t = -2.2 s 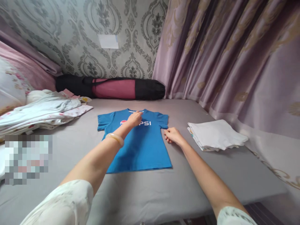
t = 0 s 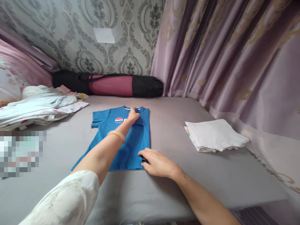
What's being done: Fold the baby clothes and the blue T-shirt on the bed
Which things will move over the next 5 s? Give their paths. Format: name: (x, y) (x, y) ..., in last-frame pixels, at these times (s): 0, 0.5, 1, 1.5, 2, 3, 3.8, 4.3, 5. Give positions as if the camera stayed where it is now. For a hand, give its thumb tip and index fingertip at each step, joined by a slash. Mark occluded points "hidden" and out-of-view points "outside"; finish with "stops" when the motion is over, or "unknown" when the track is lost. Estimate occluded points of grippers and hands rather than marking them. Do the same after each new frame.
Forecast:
left hand: (142, 115)/(139, 110) (144, 121)/(145, 115) (139, 121)/(144, 113) (140, 121)/(139, 116) (139, 121)/(139, 116) (133, 121)/(136, 113) (133, 120)/(137, 114) (138, 119)/(138, 116) (140, 120)/(138, 118)
right hand: (143, 163)/(138, 160) (140, 157)/(137, 159) (141, 137)/(144, 128) (142, 120)/(144, 116) (143, 113)/(147, 109) (141, 116)/(142, 110) (136, 133)/(143, 124) (130, 148)/(136, 135) (146, 118)/(144, 116)

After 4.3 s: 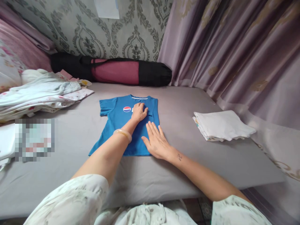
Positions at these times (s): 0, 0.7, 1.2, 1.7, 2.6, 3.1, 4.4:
left hand: (146, 108)/(145, 105) (148, 110)/(146, 107) (144, 102)/(142, 101) unknown
right hand: (142, 137)/(146, 124) (155, 107)/(152, 106) (154, 105)/(153, 101) (154, 105)/(153, 101) (156, 105)/(153, 102) (155, 103)/(154, 99) (146, 102)/(151, 98)

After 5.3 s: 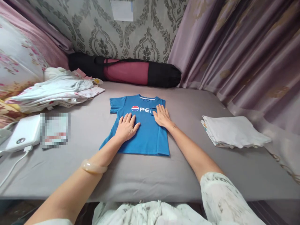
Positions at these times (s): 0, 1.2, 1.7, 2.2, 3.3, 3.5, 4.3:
left hand: (139, 124)/(135, 116) (138, 124)/(135, 116) (130, 122)/(128, 116) (119, 123)/(114, 126) (124, 131)/(121, 128) (127, 133)/(125, 130) (121, 120)/(121, 123)
right hand: (154, 111)/(157, 105) (148, 143)/(150, 130) (149, 131)/(149, 130) (121, 107)/(120, 112) (135, 99)/(135, 96) (140, 103)/(141, 96) (144, 103)/(148, 98)

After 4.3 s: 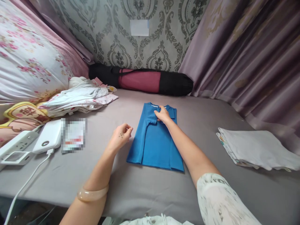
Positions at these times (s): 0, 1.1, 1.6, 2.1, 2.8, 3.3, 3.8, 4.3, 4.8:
left hand: (134, 128)/(133, 132) (140, 145)/(146, 133) (143, 145)/(145, 132) (146, 152)/(147, 132) (131, 125)/(133, 123) (126, 125)/(128, 122) (125, 125)/(128, 122) (129, 125)/(131, 123) (132, 126)/(134, 125)
right hand: (155, 111)/(159, 106) (146, 103)/(146, 104) (148, 102)/(147, 102) (139, 109)/(143, 105) (141, 116)/(145, 110) (131, 130)/(138, 121) (123, 151)/(128, 136) (145, 120)/(142, 123) (160, 110)/(161, 110)

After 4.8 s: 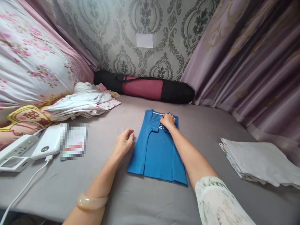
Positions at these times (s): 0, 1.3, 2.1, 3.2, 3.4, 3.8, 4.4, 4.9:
left hand: (133, 133)/(135, 132) (134, 135)/(136, 135) (134, 136)/(137, 136) (140, 138)/(142, 137) (141, 139)/(143, 138) (146, 145)/(148, 139) (147, 146)/(148, 139) (156, 137)/(156, 130)
right hand: (162, 117)/(163, 118) (150, 120)/(146, 120) (149, 116)/(147, 114) (141, 117)/(144, 112) (146, 113)/(147, 108) (164, 120)/(169, 116) (168, 126)/(170, 121) (161, 139)/(164, 131)

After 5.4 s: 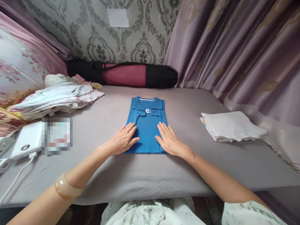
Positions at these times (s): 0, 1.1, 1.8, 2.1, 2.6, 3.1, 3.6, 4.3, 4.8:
left hand: (139, 138)/(138, 127) (133, 152)/(137, 147) (136, 143)/(136, 139) (141, 144)/(146, 139) (156, 146)/(155, 146) (135, 149)/(142, 136) (125, 145)/(133, 144) (131, 128)/(129, 129) (129, 127)/(129, 126)
right hand: (155, 135)/(157, 124) (160, 155)/(154, 146) (163, 146)/(159, 136) (163, 144)/(159, 137) (160, 154)/(158, 136) (169, 147)/(159, 140) (168, 146)/(158, 143) (167, 132)/(165, 126) (168, 131)/(166, 125)

